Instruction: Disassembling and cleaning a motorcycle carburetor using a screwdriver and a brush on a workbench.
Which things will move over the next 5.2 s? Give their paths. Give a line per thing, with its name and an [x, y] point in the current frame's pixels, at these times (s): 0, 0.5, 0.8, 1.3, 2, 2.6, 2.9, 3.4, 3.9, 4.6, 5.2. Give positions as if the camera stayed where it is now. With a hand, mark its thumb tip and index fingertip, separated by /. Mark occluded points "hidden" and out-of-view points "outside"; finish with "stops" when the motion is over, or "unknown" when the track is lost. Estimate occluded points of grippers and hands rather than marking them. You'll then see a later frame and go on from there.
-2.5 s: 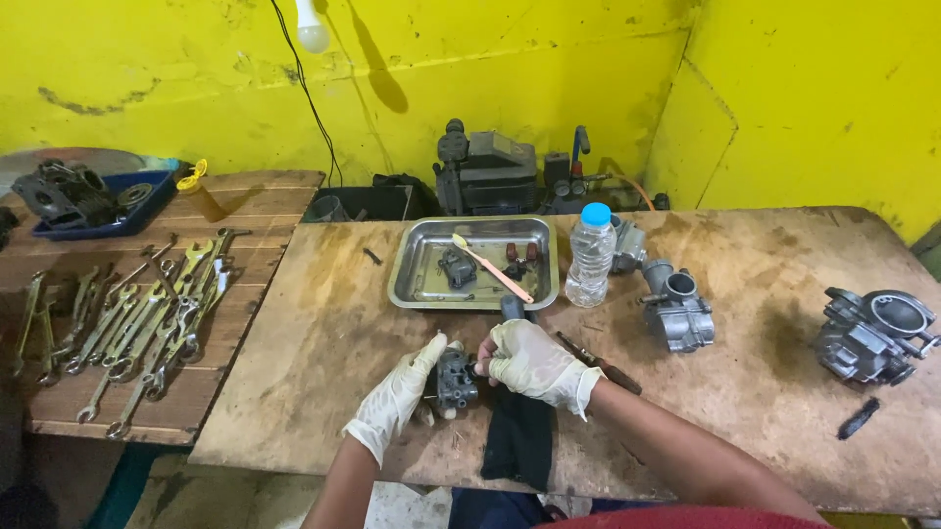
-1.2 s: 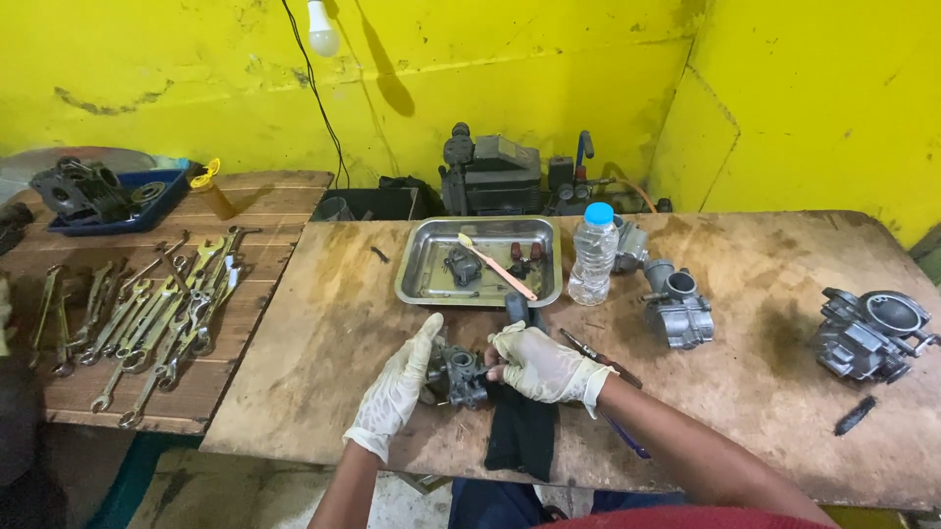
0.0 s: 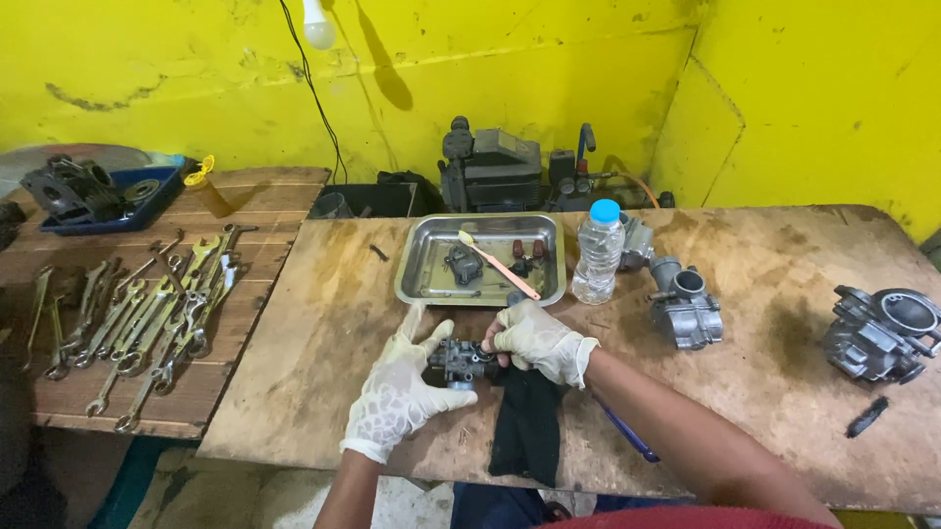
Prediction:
left hand: [473, 399]/[449, 320] [476, 395]/[436, 314] [472, 393]/[441, 308] [479, 390]/[461, 316] [482, 390]/[476, 337] [482, 384]/[475, 337] [482, 386]/[472, 335] [482, 390]/[473, 326] [485, 392]/[467, 309] [474, 385]/[461, 313] [474, 388]/[459, 315]
right hand: [487, 343]/[489, 349] [491, 344]/[490, 348] [495, 344]/[490, 349] [487, 344]/[490, 346] [489, 344]/[489, 346] [495, 329]/[492, 330] [499, 354]/[524, 362] [497, 343]/[515, 351] [531, 288]/[554, 304] [532, 280]/[528, 289] [525, 270]/[524, 237]

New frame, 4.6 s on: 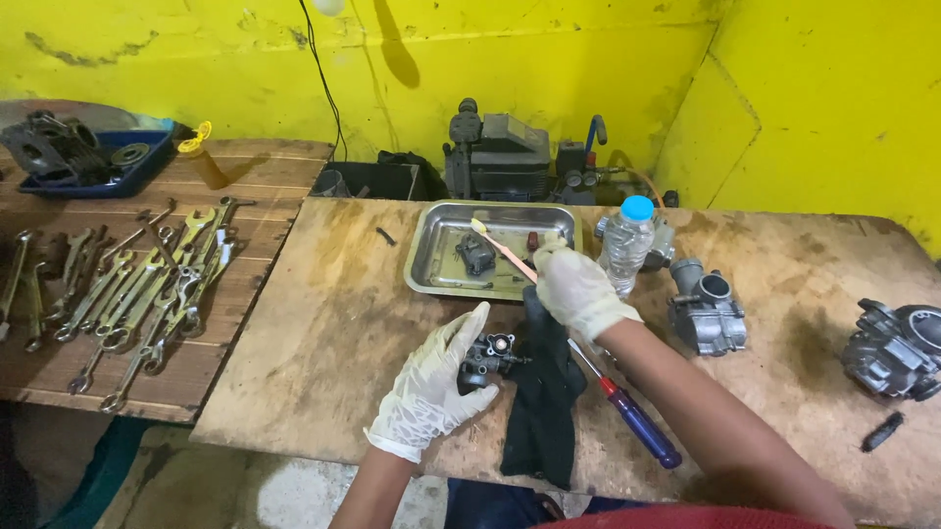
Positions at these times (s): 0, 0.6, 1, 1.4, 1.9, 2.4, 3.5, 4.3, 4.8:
small black carburetor float: hidden hidden [514, 263] [526, 293] [522, 314] [519, 324] [513, 346] [506, 340] [503, 344]
right hand: [550, 277]/[545, 285] [542, 265]/[541, 230] [522, 265]/[512, 257] [535, 293]/[527, 281] [529, 317]/[516, 305] [523, 331]/[526, 312] [514, 356]/[551, 358] [512, 344]/[539, 346] [504, 348]/[514, 338]

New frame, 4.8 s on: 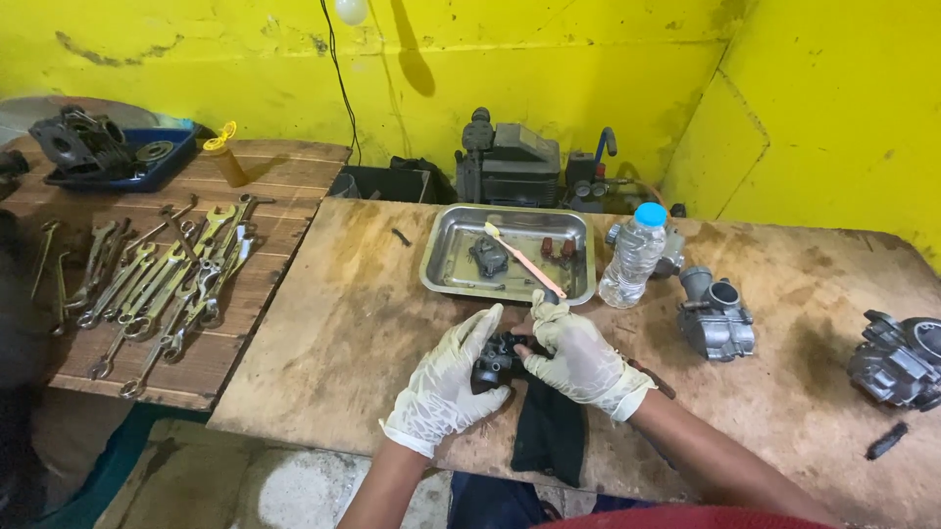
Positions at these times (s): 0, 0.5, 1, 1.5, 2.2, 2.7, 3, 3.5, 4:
left hand: [500, 388]/[496, 311] [500, 387]/[495, 311] [501, 389]/[497, 311] [516, 388]/[503, 301] [540, 343]/[541, 317] [533, 343]/[527, 307] [538, 347]/[530, 310] [542, 346]/[535, 309] [525, 334]/[525, 301]
right hand: [517, 348]/[526, 339] [513, 352]/[537, 353] [512, 350]/[543, 355] [506, 349]/[535, 353] [524, 350]/[540, 355] [531, 341]/[561, 342] [527, 347]/[553, 352] [544, 330]/[561, 337] [576, 315]/[587, 325]

